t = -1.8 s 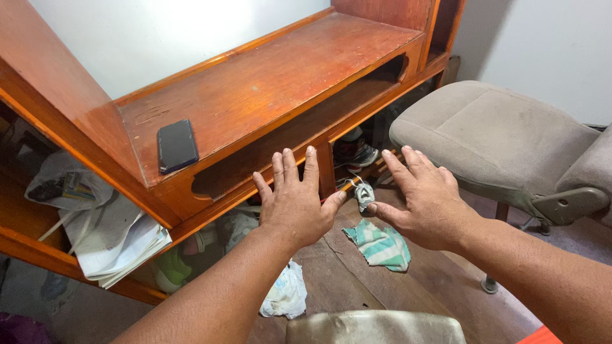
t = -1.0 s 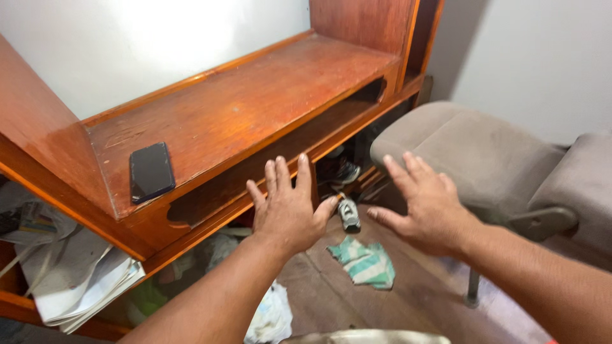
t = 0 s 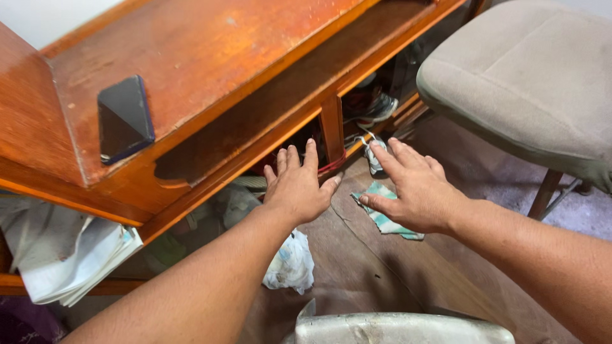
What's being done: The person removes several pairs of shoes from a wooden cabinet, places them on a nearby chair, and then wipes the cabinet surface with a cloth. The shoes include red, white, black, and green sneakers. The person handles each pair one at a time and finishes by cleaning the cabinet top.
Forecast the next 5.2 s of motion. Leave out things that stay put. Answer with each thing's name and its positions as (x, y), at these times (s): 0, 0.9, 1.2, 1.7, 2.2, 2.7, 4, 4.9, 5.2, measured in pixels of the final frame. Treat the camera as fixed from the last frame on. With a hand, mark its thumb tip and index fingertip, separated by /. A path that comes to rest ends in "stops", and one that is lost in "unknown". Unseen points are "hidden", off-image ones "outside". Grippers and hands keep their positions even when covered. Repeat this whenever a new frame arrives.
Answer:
pair of red high-top sneakers: (311, 153) (311, 153) (311, 153) (300, 162) (308, 159) (305, 152) (345, 216) (439, 263) (455, 291)
left hand: (339, 180)/(306, 139) (320, 187)/(306, 154) (314, 191)/(305, 163) (312, 196)/(306, 177) (324, 185)/(314, 146) (314, 170)/(305, 159) (384, 213)/(371, 200) (390, 233)/(407, 188) (400, 231)/(422, 185)
right hand: (365, 204)/(374, 145) (364, 208)/(368, 155) (374, 222)/(380, 168) (371, 225)/(373, 175) (369, 222)/(368, 176) (370, 216)/(370, 173) (375, 238)/(368, 165) (442, 212)/(443, 220) (434, 229)/(443, 204)

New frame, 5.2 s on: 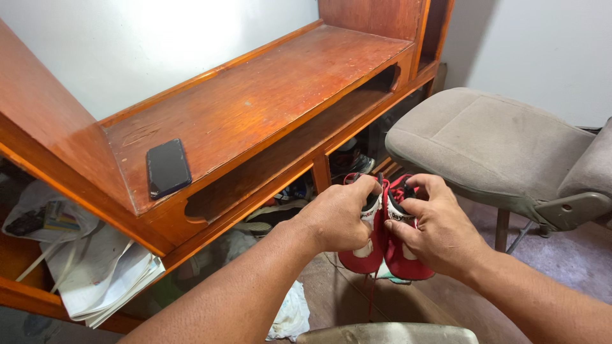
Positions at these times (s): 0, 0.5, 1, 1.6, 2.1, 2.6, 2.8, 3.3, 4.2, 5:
pair of red high-top sneakers: (384, 239) (391, 258) (430, 228) (476, 154) (521, 128) (501, 133) (507, 140) (496, 142) stops
left hand: (362, 224)/(374, 193) (381, 227)/(392, 199) (422, 196)/(435, 157) (418, 202)/(415, 155) (401, 198)/(392, 158) (377, 210)/(370, 172) (373, 209)/(365, 172) (348, 224)/(338, 194) (297, 244)/(281, 227) (301, 229)/(289, 214)
right hand: (387, 225)/(392, 207) (394, 233)/(377, 192) (425, 205)/(425, 194) (491, 156)/(496, 144) (509, 131)/(535, 119) (499, 141)/(518, 130) (501, 151)/(513, 137) (454, 186)/(474, 151) (354, 228)/(355, 199) (367, 210)/(368, 182)

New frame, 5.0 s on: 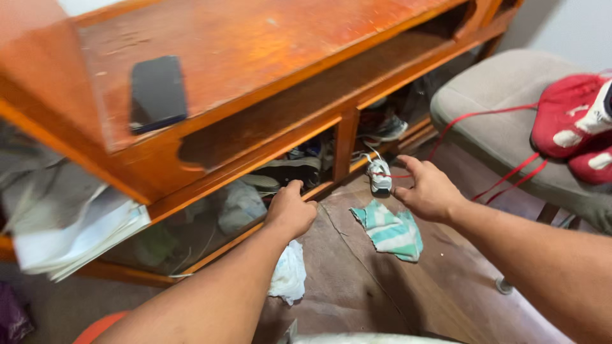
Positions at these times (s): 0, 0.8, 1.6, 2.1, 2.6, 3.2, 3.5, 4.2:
small white sneaker: (380, 177) (380, 177) (380, 168) (363, 178) (376, 188) (383, 209) stops
left hand: (314, 200)/(301, 179) (343, 200)/(334, 184) (334, 200)/(328, 188) (324, 195)/(317, 186) (322, 195)/(313, 184) (321, 184)/(319, 172) (327, 183)/(321, 176) (318, 163)/(322, 162)
right hand: (399, 189)/(404, 155) (394, 202)/(395, 182) (390, 200)/(385, 200) (377, 195)/(373, 191) (390, 202)/(396, 193) (389, 235)/(399, 230) (387, 229)/(398, 226) (388, 228)/(399, 226)

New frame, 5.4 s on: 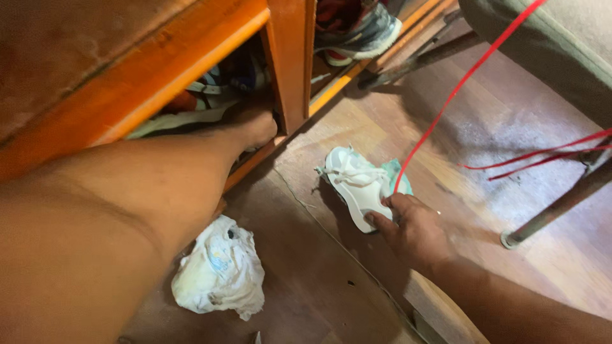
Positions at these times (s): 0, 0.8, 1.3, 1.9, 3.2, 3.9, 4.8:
small white sneaker: (361, 188) (372, 197) (352, 194) (398, 249) hidden outside outside
small white sneaker: hidden (240, 88) (262, 128) (332, 209) hidden outside outside
left hand: (270, 123)/(274, 106) (257, 136)/(261, 121) (275, 172)/(271, 159) (318, 309)/(339, 282) unknown
right hand: (371, 218)/(386, 205) (383, 226)/(398, 214) (367, 229)/(378, 205) (396, 287)/(399, 240) unknown

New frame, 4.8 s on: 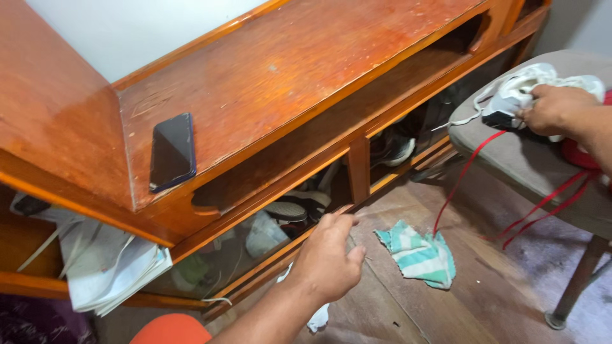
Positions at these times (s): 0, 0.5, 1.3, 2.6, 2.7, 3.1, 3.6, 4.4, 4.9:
small white sneaker: (576, 88) (546, 115) stops
small white sneaker: (516, 94) (501, 104) stops
black sneaker with red lining: (392, 150) (392, 150) (392, 150) (392, 150) (392, 150) (392, 150) (390, 155) (391, 166) (385, 211)
left hand: (362, 246)/(355, 216) (372, 264)/(362, 232) outside/(346, 328) (370, 259)/(359, 236) (374, 254)/(363, 232) (386, 203)/(374, 183) (389, 152)/(386, 137) (396, 171)/(394, 160) (403, 231)/(411, 230)
right hand: (511, 114)/(531, 93) (481, 172)/(495, 144) (499, 291)/(511, 252) (453, 269)/(462, 242) (444, 276)/(455, 249) (432, 246)/(442, 224) (437, 273)/(445, 258) (427, 243)/(433, 226) (404, 243)/(418, 211)

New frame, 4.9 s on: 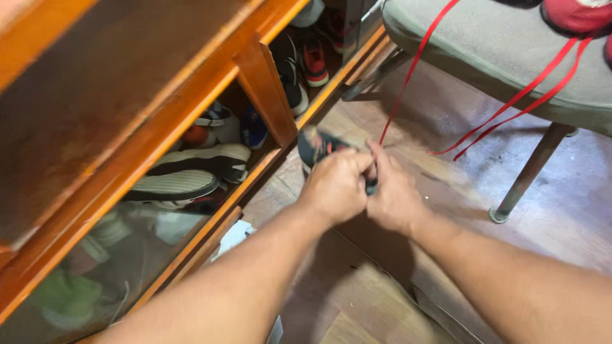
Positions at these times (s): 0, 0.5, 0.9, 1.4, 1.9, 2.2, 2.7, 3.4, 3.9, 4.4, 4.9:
black sneaker with red lining: (325, 153) (315, 258) outside hidden hidden hidden hidden (391, 164) (375, 131) (377, 133) (388, 142)
left hand: (354, 176)/(364, 173) (328, 281)/(313, 248) outside unknown
right hand: (357, 191)/(370, 145) (336, 293)/(353, 244) outside outside unknown

